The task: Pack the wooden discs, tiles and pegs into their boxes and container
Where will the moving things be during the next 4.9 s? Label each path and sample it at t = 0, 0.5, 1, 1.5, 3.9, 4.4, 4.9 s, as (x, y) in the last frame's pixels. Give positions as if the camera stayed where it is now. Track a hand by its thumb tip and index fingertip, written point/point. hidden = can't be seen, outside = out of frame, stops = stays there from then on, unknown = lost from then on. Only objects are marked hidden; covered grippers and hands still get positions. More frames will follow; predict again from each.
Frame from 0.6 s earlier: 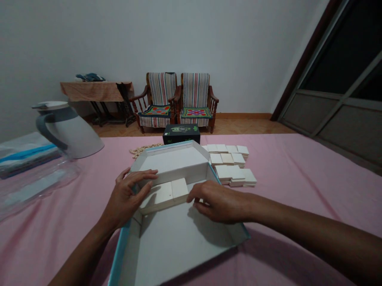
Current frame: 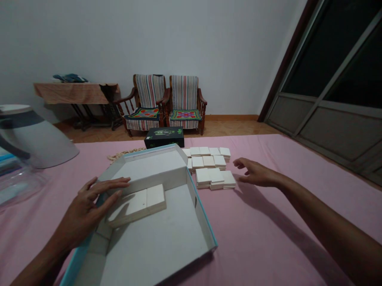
stack of square wooden tiles: (225, 153) (222, 152) (224, 153) (202, 154) (164, 197) (167, 195) (168, 195)
right hand: (239, 177)/(234, 165) (226, 160)/(223, 149) (224, 162)/(224, 154) (209, 168)/(202, 157) (174, 207)/(166, 193) (166, 220)/(178, 193) unknown

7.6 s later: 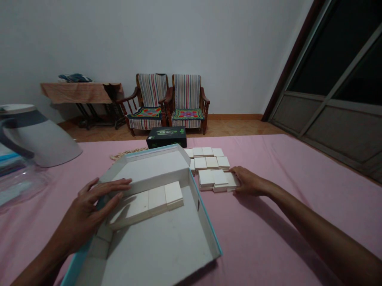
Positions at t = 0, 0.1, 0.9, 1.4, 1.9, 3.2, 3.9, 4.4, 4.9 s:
stack of square wooden tiles: (232, 180) (231, 181) hidden hidden hidden (245, 187) stops
stack of square wooden tiles: (220, 180) (220, 180) (220, 180) (217, 180) (217, 183) (112, 258) (118, 245) (113, 244) (113, 244)
left hand: (122, 199)/(129, 187) (122, 199)/(129, 187) (123, 199)/(129, 187) (123, 199)/(128, 187) (124, 199)/(129, 187) (84, 205)/(111, 201) (86, 206)/(110, 211) (87, 206)/(109, 213) (90, 205)/(108, 215)
right hand: (236, 193)/(229, 175) (234, 193)/(228, 174) (225, 189)/(218, 168) (219, 192)/(213, 173) (216, 193)/(212, 177) outside/(113, 241) outside (149, 253)/(148, 255) unknown

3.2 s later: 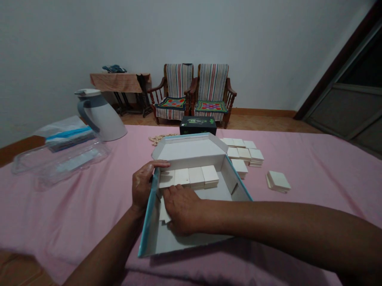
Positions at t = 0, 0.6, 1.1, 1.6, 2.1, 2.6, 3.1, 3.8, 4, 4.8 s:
stack of square wooden tiles: (165, 211) (171, 201) (168, 200) stops
stack of square wooden tiles: (240, 168) (240, 168) (240, 168) (240, 168) (240, 168) (240, 168) (238, 166) (235, 168) (237, 170) (216, 192)
left hand: (154, 165)/(169, 167) (155, 166)/(169, 174) stops
right hand: (170, 228)/(166, 198) (183, 239)/(179, 242) (198, 212)/(195, 214) unknown

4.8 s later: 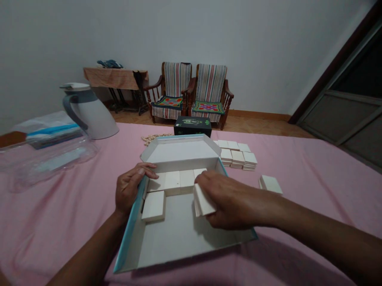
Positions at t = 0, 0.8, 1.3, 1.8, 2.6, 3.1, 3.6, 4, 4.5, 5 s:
stack of square wooden tiles: (204, 200) (188, 218) (175, 238) (150, 237) stops
stack of square wooden tiles: (250, 160) (250, 160) (250, 160) (250, 160) (250, 160) (249, 159) (249, 161) (250, 162) (204, 192) (180, 214)
right hand: (214, 216)/(202, 196) (213, 235)/(191, 202) (200, 260)/(184, 237) (178, 233)/(170, 234) (255, 155)/(249, 144) (256, 168)/(246, 155) (250, 171)/(248, 157) (252, 171)/(253, 161) (213, 210)/(204, 186) (194, 227)/(179, 199)

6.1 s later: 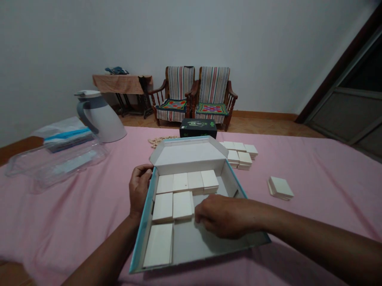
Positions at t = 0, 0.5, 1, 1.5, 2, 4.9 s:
stack of square wooden tiles: (251, 150) (251, 150) (251, 150) (245, 148) (254, 153) (199, 203)
left hand: (152, 170)/(153, 168) (154, 171)/(153, 168) (149, 168)/(154, 168) (148, 169)/(153, 169) (148, 168)/(151, 167) (150, 176)/(156, 187)

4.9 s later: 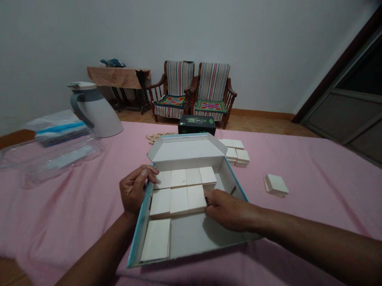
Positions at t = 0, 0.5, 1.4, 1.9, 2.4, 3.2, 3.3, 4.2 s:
stack of square wooden tiles: (242, 157) (242, 157) (242, 157) (242, 157) (242, 156) (242, 160) (244, 162) (211, 203)
right hand: (210, 211)/(200, 213) (209, 228)/(205, 241) (229, 177)/(218, 176) (249, 163)/(243, 152) (242, 166)/(237, 153) (239, 169)/(242, 160) (241, 170)/(245, 161) (225, 214)/(211, 196)

